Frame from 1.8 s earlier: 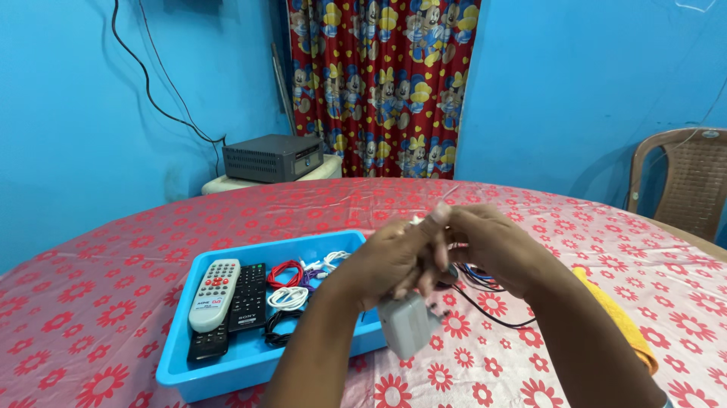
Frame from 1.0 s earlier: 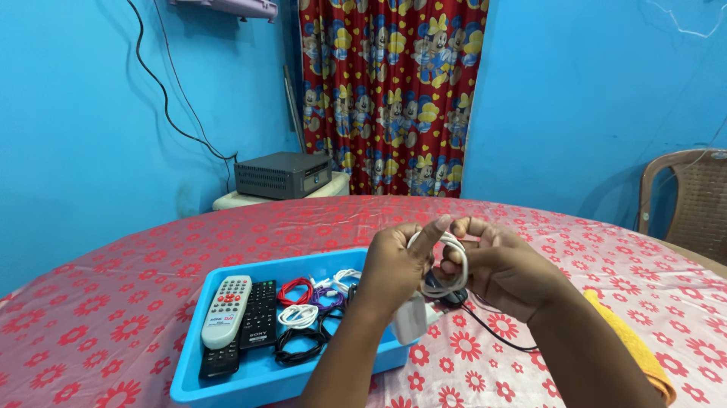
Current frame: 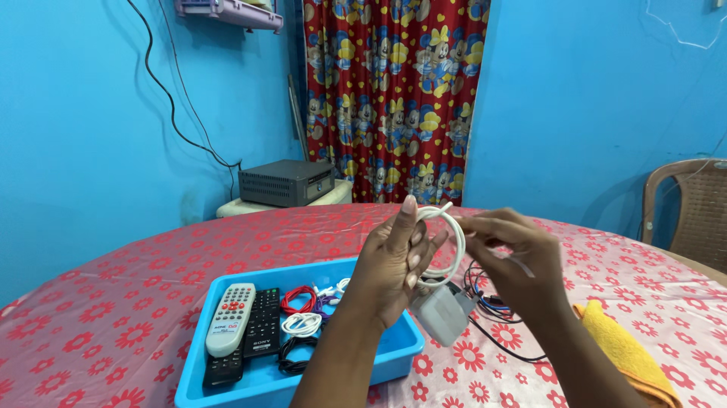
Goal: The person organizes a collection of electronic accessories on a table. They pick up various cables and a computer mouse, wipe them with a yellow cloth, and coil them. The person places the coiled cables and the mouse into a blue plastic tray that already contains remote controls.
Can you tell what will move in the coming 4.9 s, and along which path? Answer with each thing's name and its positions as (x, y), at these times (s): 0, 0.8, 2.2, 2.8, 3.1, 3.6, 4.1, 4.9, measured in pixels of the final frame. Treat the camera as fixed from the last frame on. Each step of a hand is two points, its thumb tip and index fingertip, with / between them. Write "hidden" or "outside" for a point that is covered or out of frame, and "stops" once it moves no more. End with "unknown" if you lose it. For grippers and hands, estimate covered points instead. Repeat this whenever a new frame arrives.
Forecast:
white charger with cable: (440, 286) (437, 290) (428, 305) (431, 300) (437, 295) (407, 262) (417, 295) (412, 283)
left hand: (404, 201)/(414, 240) (429, 214)/(436, 247) (433, 220)/(438, 265) (390, 199)/(400, 251) (388, 204)/(406, 250) (352, 210)/(381, 242) (372, 199)/(394, 233) (354, 200)/(396, 205)
right hand: (466, 238)/(461, 219) (447, 261)/(435, 246) (466, 237)/(464, 224) (471, 266)/(465, 268) (443, 259)/(441, 260) (425, 261)/(412, 262) (435, 259)/(435, 245) (435, 320)/(405, 278)

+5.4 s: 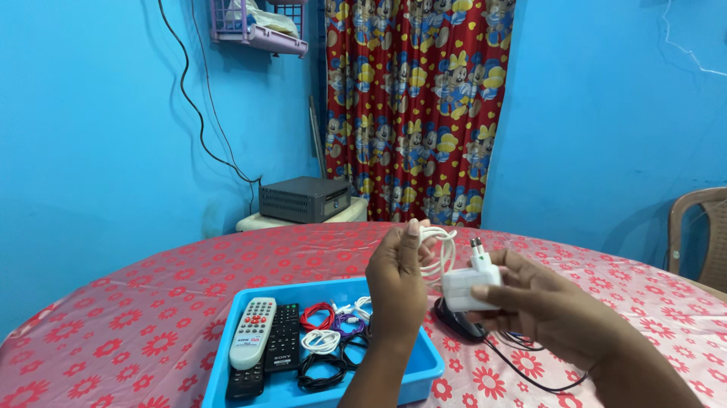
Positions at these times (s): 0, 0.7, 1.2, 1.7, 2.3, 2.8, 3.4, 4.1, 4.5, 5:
white charger with cable: (458, 277) (462, 284) (472, 288) (477, 268) (459, 264) (457, 263) (445, 253) (394, 310) (388, 351) (389, 363)
left hand: (412, 227)/(430, 231) (425, 230)/(439, 261) (439, 234)/(451, 256) (504, 291)/(474, 246) (451, 247)/(456, 233) (466, 250)/(461, 233) (466, 246)/(447, 224) (417, 324)/(408, 293) (404, 382)/(403, 341) (365, 358)/(373, 340)
right hand: (483, 283)/(468, 264) (474, 281)/(481, 263) (482, 278)/(482, 282) (505, 261)/(501, 259) (499, 257)/(494, 256) (498, 274)/(506, 245) (479, 274)/(484, 258) (437, 340)/(426, 330) (426, 365)/(416, 365) (420, 364)/(417, 347)

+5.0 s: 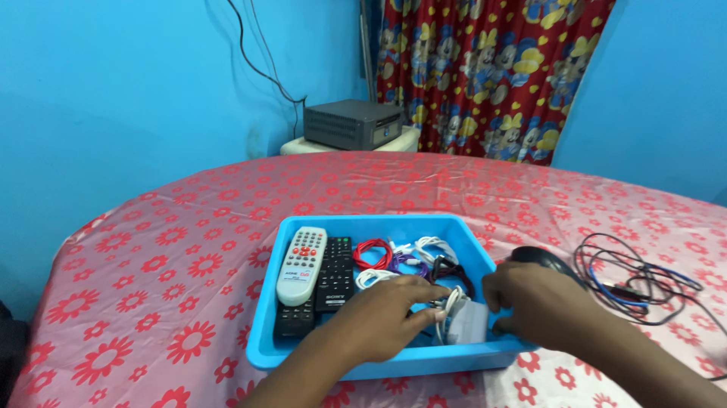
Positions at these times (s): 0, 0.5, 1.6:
left hand: (440, 316)/(448, 293) (424, 294)/(417, 276) (378, 283)/(324, 221)
right hand: (502, 326)/(500, 306) (482, 300)/(483, 290) (441, 284)/(473, 223)

